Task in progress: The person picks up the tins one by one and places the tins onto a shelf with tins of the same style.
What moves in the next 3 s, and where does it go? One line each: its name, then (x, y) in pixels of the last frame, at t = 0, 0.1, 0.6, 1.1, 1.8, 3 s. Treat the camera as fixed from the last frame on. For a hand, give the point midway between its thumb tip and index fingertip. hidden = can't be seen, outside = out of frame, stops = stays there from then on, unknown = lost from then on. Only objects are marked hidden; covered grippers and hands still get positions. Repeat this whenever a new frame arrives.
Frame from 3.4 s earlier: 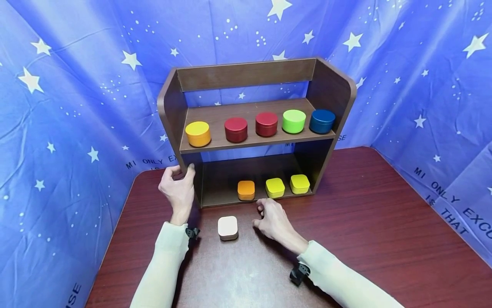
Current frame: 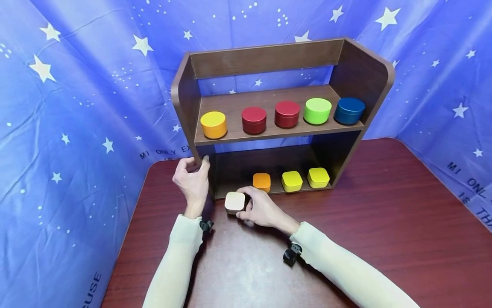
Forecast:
pale gold square tin: (234, 203) (234, 199) (230, 187) stops
right hand: (240, 205) (239, 201) (236, 188) (236, 186) (237, 185) (245, 185)

